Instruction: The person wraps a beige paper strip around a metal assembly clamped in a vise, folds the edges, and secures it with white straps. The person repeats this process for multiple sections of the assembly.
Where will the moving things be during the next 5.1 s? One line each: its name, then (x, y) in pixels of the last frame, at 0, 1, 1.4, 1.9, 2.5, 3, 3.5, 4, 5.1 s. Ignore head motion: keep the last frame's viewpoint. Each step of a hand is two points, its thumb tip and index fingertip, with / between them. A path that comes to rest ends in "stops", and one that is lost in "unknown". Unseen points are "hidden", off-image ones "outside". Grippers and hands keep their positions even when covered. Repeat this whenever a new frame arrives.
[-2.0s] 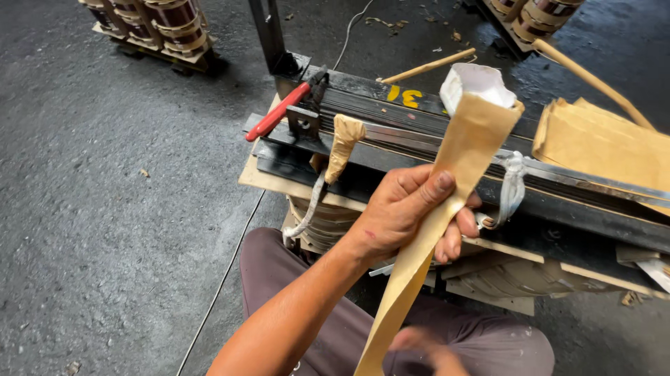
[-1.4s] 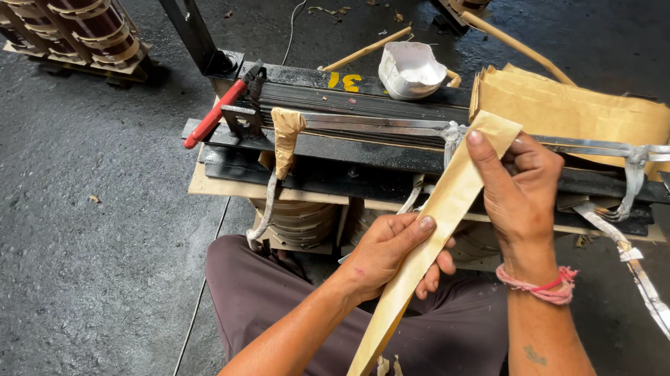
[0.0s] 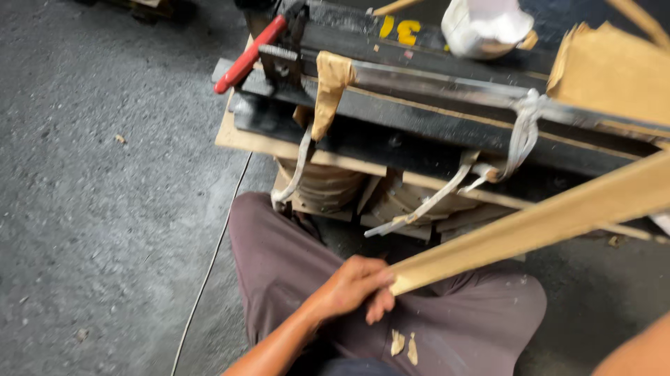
long beige paper strip: (529, 228) (429, 257) (390, 269) (370, 238) (459, 232) (480, 262) (409, 282) (533, 261) (468, 241)
left hand: (392, 272)/(392, 290) (411, 268)/(427, 246) (387, 267)/(408, 258) (375, 229)/(393, 223) (446, 219)/(477, 204) (483, 233)/(514, 225) (526, 279)/(539, 232) (471, 204)/(473, 190) (481, 174)/(488, 162)
right hand: (616, 212)/(615, 203) (461, 70)/(486, 55) (471, 53)/(490, 40) (471, 53)/(485, 38) (522, 234)/(523, 215) (518, 230)/(507, 203) (540, 268)/(542, 238) (580, 246)/(578, 241) (497, 184)/(507, 164)

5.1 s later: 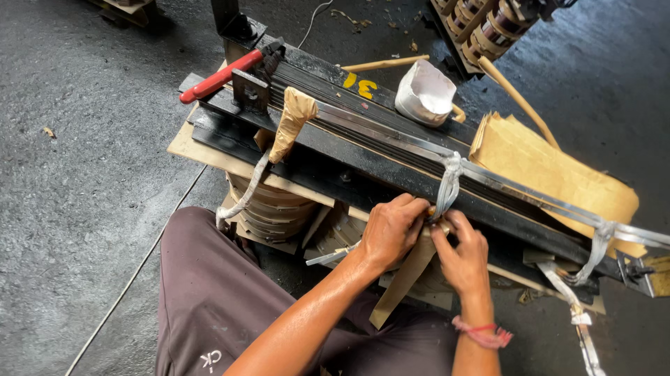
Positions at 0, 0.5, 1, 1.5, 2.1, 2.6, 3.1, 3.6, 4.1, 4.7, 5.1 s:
long beige paper strip: (406, 274) (405, 288) (397, 287) (397, 288) (408, 280) (408, 280) (401, 301) (377, 298) (363, 285) (329, 170) (341, 176)
left hand: (422, 214)/(428, 205) (408, 211)/(403, 208) (412, 242)/(420, 227) (418, 228)/(420, 217) (416, 238)/(421, 217) (419, 228)/(406, 227) (435, 230)/(411, 231) (411, 240)/(423, 219) (419, 227)/(418, 218) (414, 224)/(429, 210) (410, 226)/(434, 211)
right hand: (434, 227)/(443, 211) (422, 230)/(440, 226) (427, 235)/(436, 231) (421, 240)/(426, 236) (416, 253)/(428, 244) (416, 262)/(429, 254) (410, 267)/(420, 259) (404, 251)/(414, 240) (420, 227)/(456, 225) (429, 216)/(460, 215) (435, 232)/(446, 222)

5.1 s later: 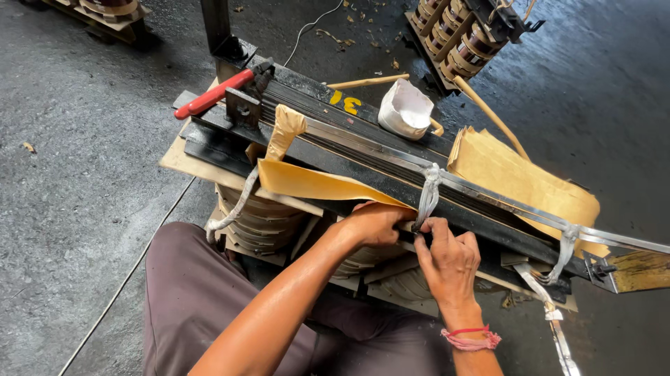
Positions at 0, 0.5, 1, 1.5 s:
long beige paper strip: (327, 186) (365, 198) (438, 257) (419, 280)
left hand: (394, 231)/(416, 217) (393, 226)/(405, 213) (394, 235)/(403, 206) (398, 229)/(406, 211)
right hand: (417, 236)/(427, 226) (417, 241)/(442, 230) (435, 280)/(464, 260) (419, 267)/(425, 263)

